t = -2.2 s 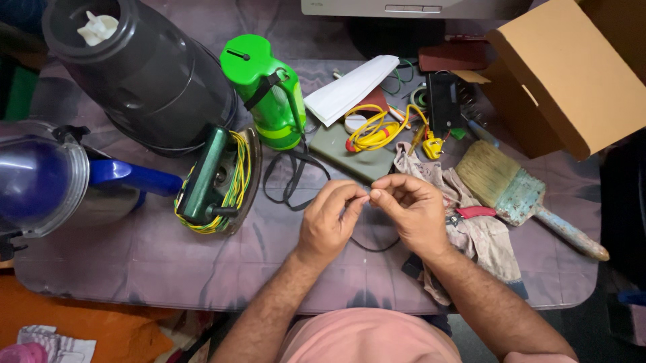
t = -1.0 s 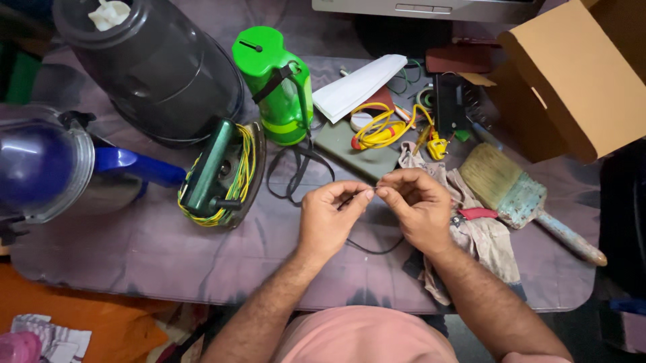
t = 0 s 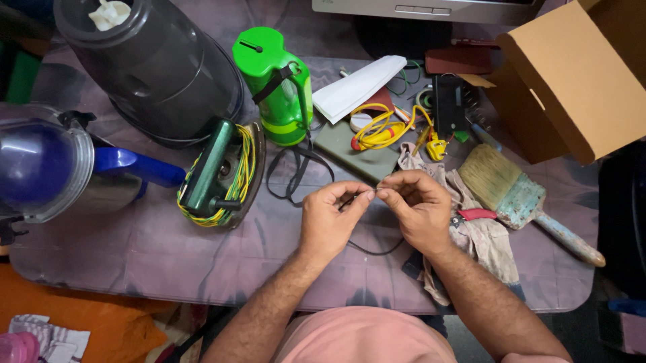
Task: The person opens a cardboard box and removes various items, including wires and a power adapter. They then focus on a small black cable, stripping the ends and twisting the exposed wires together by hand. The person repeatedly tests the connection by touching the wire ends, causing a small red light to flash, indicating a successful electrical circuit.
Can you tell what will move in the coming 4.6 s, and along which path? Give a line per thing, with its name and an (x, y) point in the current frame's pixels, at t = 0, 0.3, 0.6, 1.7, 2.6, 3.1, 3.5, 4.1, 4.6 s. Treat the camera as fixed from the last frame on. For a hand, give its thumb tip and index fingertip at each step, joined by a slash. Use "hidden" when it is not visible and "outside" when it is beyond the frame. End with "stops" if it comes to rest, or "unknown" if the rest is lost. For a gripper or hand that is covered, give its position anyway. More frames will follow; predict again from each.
left hand: (369, 195)/(369, 190) (370, 195)/(369, 190) (370, 194)/(368, 190) (370, 194)/(368, 189) (368, 193)/(366, 189) (371, 199)/(371, 190) (371, 200)/(370, 188) (363, 200)/(361, 193) (338, 200)/(341, 195)
right hand: (384, 192)/(390, 182) (383, 193)/(390, 182) (385, 190)/(390, 180) (384, 189)/(390, 180) (385, 189)/(390, 179) (385, 189)/(391, 179) (386, 188)/(391, 178) (389, 184)/(392, 176) (388, 179)/(388, 175)

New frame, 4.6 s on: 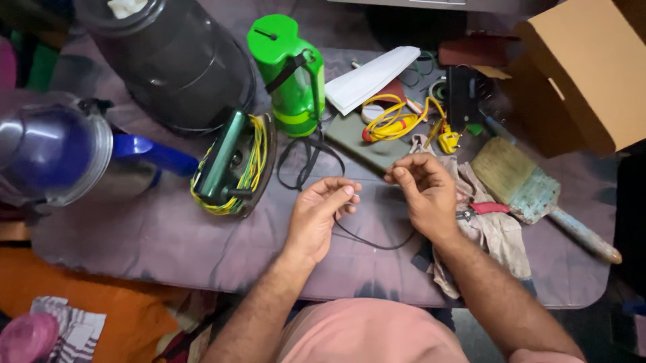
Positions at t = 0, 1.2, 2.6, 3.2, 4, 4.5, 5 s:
left hand: (348, 190)/(351, 186) (355, 207)/(363, 201) (352, 210)/(359, 201) (342, 199)/(353, 192) (352, 209)/(356, 200) (353, 209)/(360, 201) (357, 214)/(361, 208)
right hand: (398, 170)/(398, 166) (372, 218)/(371, 213) (372, 204)/(372, 200) (393, 208)/(396, 200) (372, 226)/(376, 204) (375, 217)/(382, 215) (367, 219)/(370, 210)

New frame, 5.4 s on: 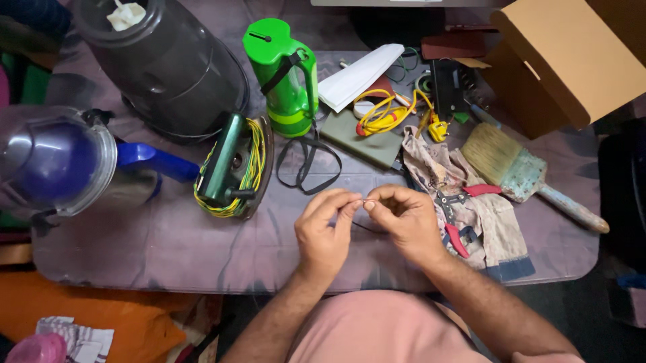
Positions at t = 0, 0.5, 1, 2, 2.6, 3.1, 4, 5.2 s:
thin black cable: (365, 228) (369, 239) (368, 240) (369, 238) (371, 239) (373, 240) (372, 240) (373, 251)
left hand: (356, 202)/(352, 196) (359, 199)/(359, 198) (360, 201)/(356, 196) (362, 197)/(365, 194) (366, 203)/(369, 200) (360, 199)/(363, 197) (362, 205)/(364, 204) (367, 225)/(368, 224)
right hand: (370, 206)/(369, 203) (369, 201)/(365, 204) (368, 208)/(367, 199) (368, 207)/(379, 194) (377, 200)/(376, 195) (390, 200)/(393, 175) (394, 210)/(404, 192) (382, 229)/(390, 226)

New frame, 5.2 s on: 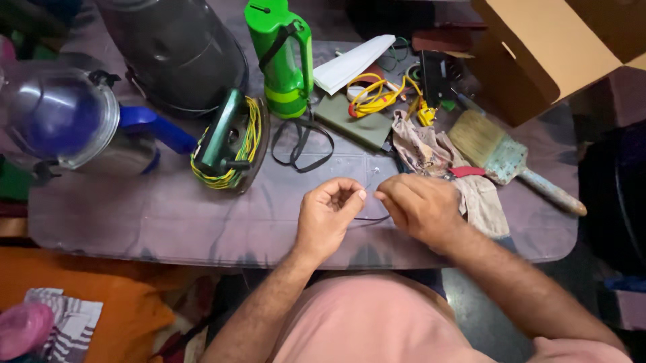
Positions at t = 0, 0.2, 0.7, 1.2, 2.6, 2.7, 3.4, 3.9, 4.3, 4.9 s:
thin black cable: (367, 219) (372, 217) (382, 222) (369, 207) (372, 204) (371, 204) (368, 208) stops
small clear LED: (376, 171) (376, 171) (376, 171) (377, 161) (386, 179) (385, 179) (379, 177) (379, 173) (374, 172) (373, 168)
left hand: (363, 194)/(363, 194) (369, 195)/(369, 194) (378, 201)/(379, 202) (358, 182)/(361, 179) (364, 178)/(370, 176) (361, 176)/(368, 174) (357, 173)/(364, 170) stops
right hand: (377, 195)/(385, 192) (391, 191)/(391, 194) (402, 202)/(402, 195) (388, 170)/(380, 159) (393, 183)/(391, 174) (391, 183)/(389, 172) (388, 173)/(382, 173) (386, 174)/(384, 169) (380, 177)/(381, 168) (380, 175)/(382, 166)

